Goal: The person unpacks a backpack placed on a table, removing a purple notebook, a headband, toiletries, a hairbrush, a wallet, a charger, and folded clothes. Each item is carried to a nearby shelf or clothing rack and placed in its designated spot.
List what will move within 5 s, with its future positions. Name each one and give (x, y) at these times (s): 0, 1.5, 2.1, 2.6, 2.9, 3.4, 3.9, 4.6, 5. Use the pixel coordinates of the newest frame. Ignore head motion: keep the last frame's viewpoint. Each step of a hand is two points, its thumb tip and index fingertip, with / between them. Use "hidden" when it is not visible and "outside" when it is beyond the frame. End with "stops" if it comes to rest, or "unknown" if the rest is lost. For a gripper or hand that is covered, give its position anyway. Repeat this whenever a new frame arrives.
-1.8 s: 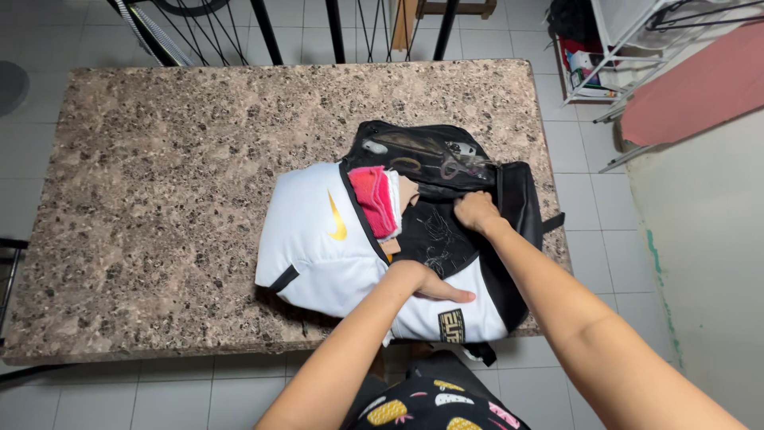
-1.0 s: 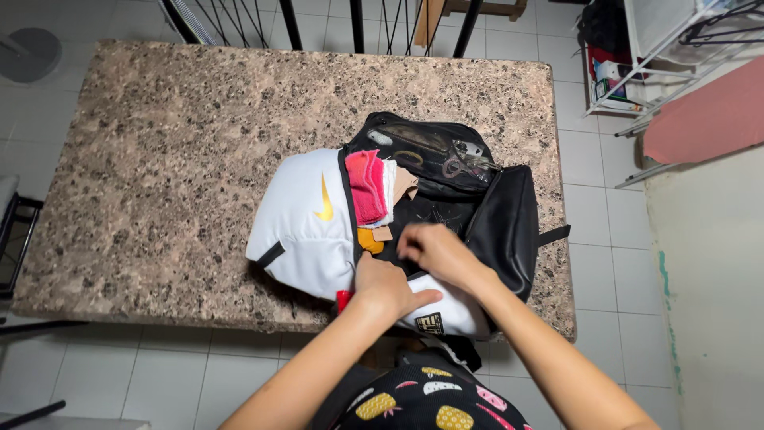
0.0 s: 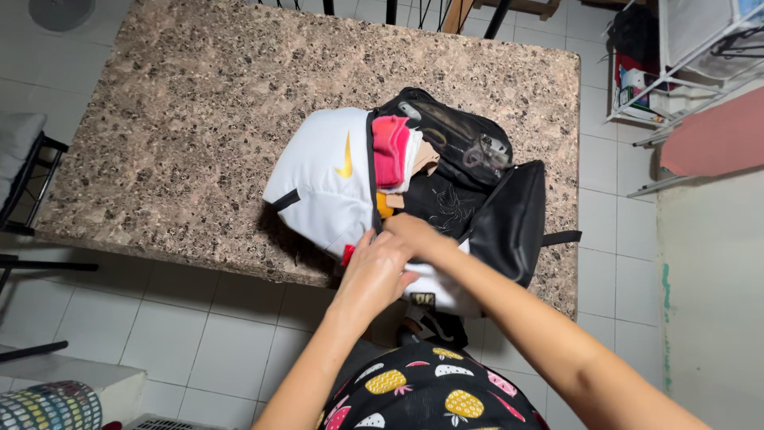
white and black backpack: (408, 201) (418, 193) (411, 196) (371, 166) stops
stack of pink, white and beige cloths: (395, 153) (410, 135) (521, 168) (580, 265) (668, 359) outside outside outside outside
left hand: (416, 277)/(414, 256) (395, 162)/(397, 146) (465, 190)/(480, 155) (592, 211)/(633, 231) (706, 335)/(742, 365) outside outside outside outside
right hand: (386, 246)/(387, 239) (430, 142)/(426, 142) (575, 182)/(561, 172) (642, 311)/(628, 293) (736, 411)/(690, 393) outside outside outside outside

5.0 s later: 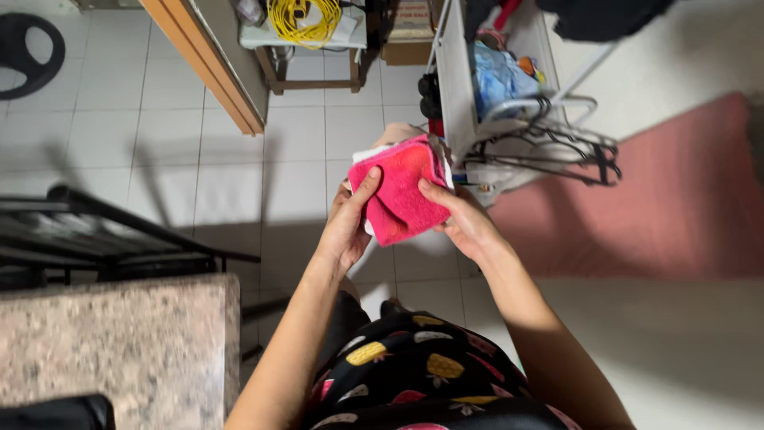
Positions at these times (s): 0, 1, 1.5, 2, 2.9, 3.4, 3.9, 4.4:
stack of pink, white and beige cloths: (400, 189) outside outside outside (479, 20) outside outside hidden
left hand: (375, 169)/(381, 164) outside outside outside outside outside outside outside
right hand: (426, 185)/(416, 182) outside outside outside (468, 24)/(472, 26) outside outside outside

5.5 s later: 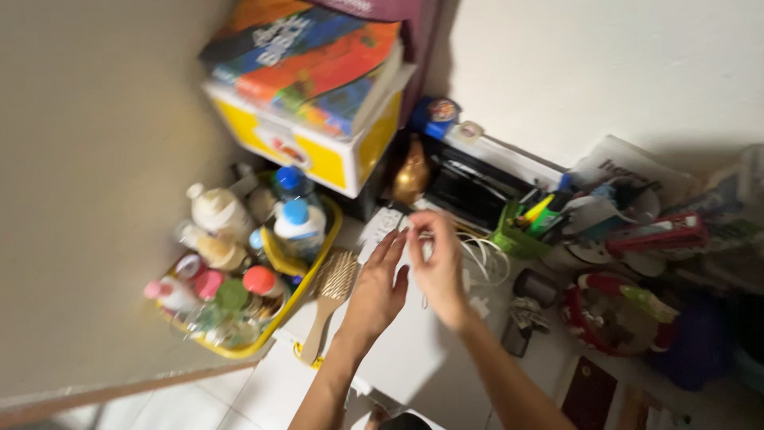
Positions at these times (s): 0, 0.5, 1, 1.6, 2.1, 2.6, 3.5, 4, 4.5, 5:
left hand: (405, 270)/(404, 232) (259, 427)/(236, 385) outside outside unknown
right hand: (411, 229)/(414, 219) (243, 429)/(216, 405) outside outside unknown

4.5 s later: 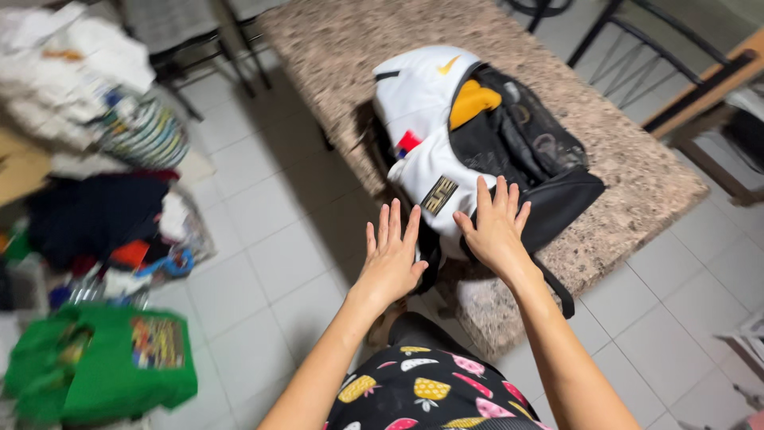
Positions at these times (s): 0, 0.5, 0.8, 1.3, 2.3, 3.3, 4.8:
white and black backpack: (477, 155) (472, 164) (468, 164) (465, 143) (462, 132) stops
folded yellow garment: (474, 103) (474, 103) (475, 100) (468, 95) (390, 72) (402, 76) (497, 328)
maroon garment: hidden hidden hidden hidden (458, 55) (474, 62) (483, 86)
left hand: (423, 269)/(414, 210) (445, 169)/(453, 117) (448, 123)/(460, 89) (426, 93)/(426, 78) (389, 43)/(404, 47) (401, 36)/(417, 46) (530, 293)/(528, 316)
right hand: (458, 218)/(485, 182) (460, 166)/(462, 172) (470, 114)/(461, 123) (470, 86)/(486, 85) (451, 87)/(454, 78) (493, 97)/(494, 106) (531, 363)/(537, 350)

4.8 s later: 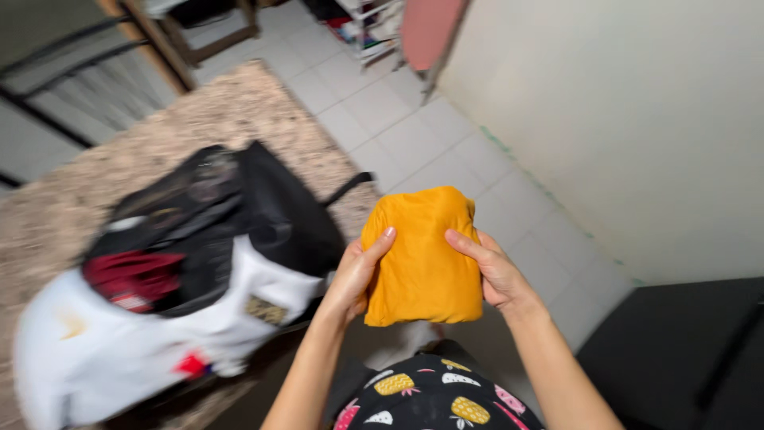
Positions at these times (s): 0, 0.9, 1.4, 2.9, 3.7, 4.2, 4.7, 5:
folded yellow garment: (423, 257) (508, 76) outside outside outside outside outside outside
left hand: (391, 229)/(407, 229) (490, 61)/(493, 68) outside outside outside outside outside outside
right hand: (453, 233)/(433, 223) (532, 56)/(508, 72) outside outside outside outside outside outside

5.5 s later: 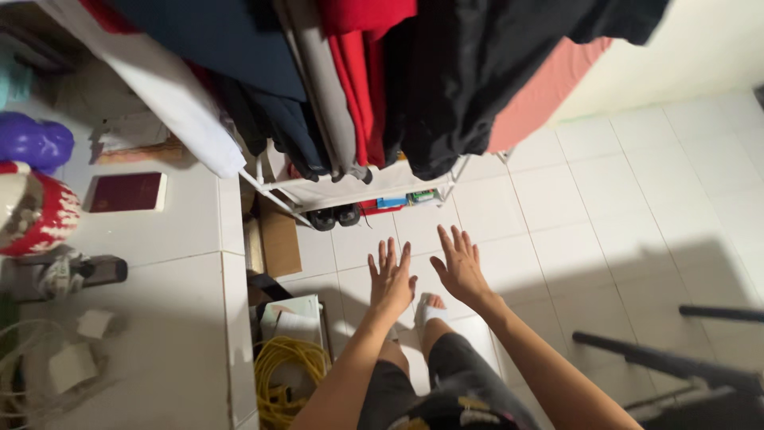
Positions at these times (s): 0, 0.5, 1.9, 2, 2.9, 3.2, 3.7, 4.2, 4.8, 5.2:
left hand: (415, 279)/(406, 244) (515, 290)/(520, 242) outside outside outside outside outside outside outside outside
right hand: (433, 260)/(442, 227) (540, 282)/(568, 244) outside outside outside outside outside outside outside outside

